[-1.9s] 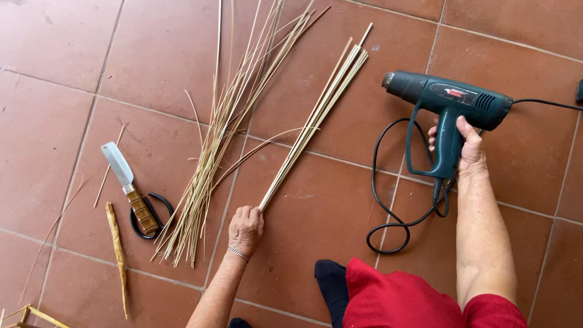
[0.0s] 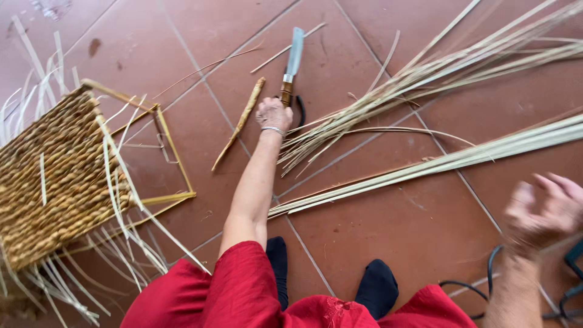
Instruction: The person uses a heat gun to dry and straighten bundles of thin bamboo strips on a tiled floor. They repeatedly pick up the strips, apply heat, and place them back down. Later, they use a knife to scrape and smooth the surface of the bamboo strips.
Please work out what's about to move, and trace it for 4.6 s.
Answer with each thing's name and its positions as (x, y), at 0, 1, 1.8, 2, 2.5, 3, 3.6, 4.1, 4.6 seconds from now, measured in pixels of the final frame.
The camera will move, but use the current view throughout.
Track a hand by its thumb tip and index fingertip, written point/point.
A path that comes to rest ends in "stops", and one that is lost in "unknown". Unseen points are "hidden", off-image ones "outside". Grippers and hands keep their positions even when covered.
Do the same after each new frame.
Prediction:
knife with wooden handle: (289, 77) (491, 197) (504, 211) (513, 217) (569, 240) (485, 234) (528, 181) (451, 210) (497, 193)
loose bundle of thin bamboo shavings: (401, 87) (422, 88) (397, 70) stops
single long bamboo strip: hidden (453, 158) (453, 158) (460, 157) (420, 137) (474, 165) (506, 165) (485, 145) (495, 157)
left hand: (289, 108)/(277, 101) (367, 139)/(356, 106) (367, 140)/(368, 141) (379, 174)/(376, 172) (383, 144)/(381, 140) (395, 169)/(396, 168) (380, 186)/(382, 195) (392, 183)/(394, 182) (375, 200)/(376, 202)

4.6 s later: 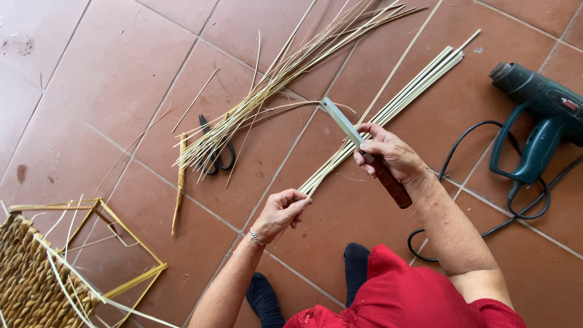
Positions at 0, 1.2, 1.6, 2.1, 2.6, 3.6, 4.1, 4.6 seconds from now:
knife with wooden handle: (366, 151) (429, 110) (489, 79) (360, 168) (351, 175) (365, 153) (366, 152) (394, 128)
single long bamboo strip: (360, 123) (357, 130) (363, 124) (332, 126) (352, 135) (360, 136) (350, 148) (329, 167)
left hand: (305, 200)/(309, 201) (271, 195)/(270, 193) (252, 193)/(252, 190) (304, 179)/(309, 176) (315, 188)/(317, 189) (310, 197)/(314, 198) (316, 190)/(317, 196) (303, 204)/(304, 209)
right hand: (363, 145)/(355, 131) (429, 100)/(424, 84) (496, 63)/(496, 46) (357, 162)/(344, 148) (347, 167)/(339, 160) (360, 148)/(357, 140) (364, 144)/(362, 137) (387, 124)/(383, 115)

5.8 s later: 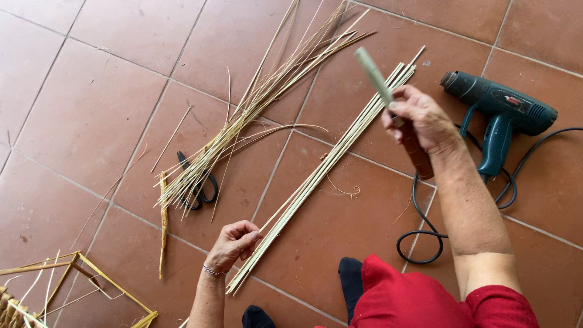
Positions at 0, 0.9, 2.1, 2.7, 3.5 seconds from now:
knife with wooden handle: (395, 114) (338, 178) (334, 177) (331, 183) (368, 145)
single long bamboo strip: (299, 191) (283, 153) (330, 151) (326, 156) (290, 194)
left hand: (256, 234)/(258, 237) (263, 164)/(264, 163) (295, 204)/(297, 200) (299, 195)/(299, 193) (265, 222)/(263, 224)
right hand: (393, 105)/(391, 99) (335, 170)/(321, 159) (328, 173)/(324, 165) (325, 177)/(322, 167) (363, 139)/(363, 130)

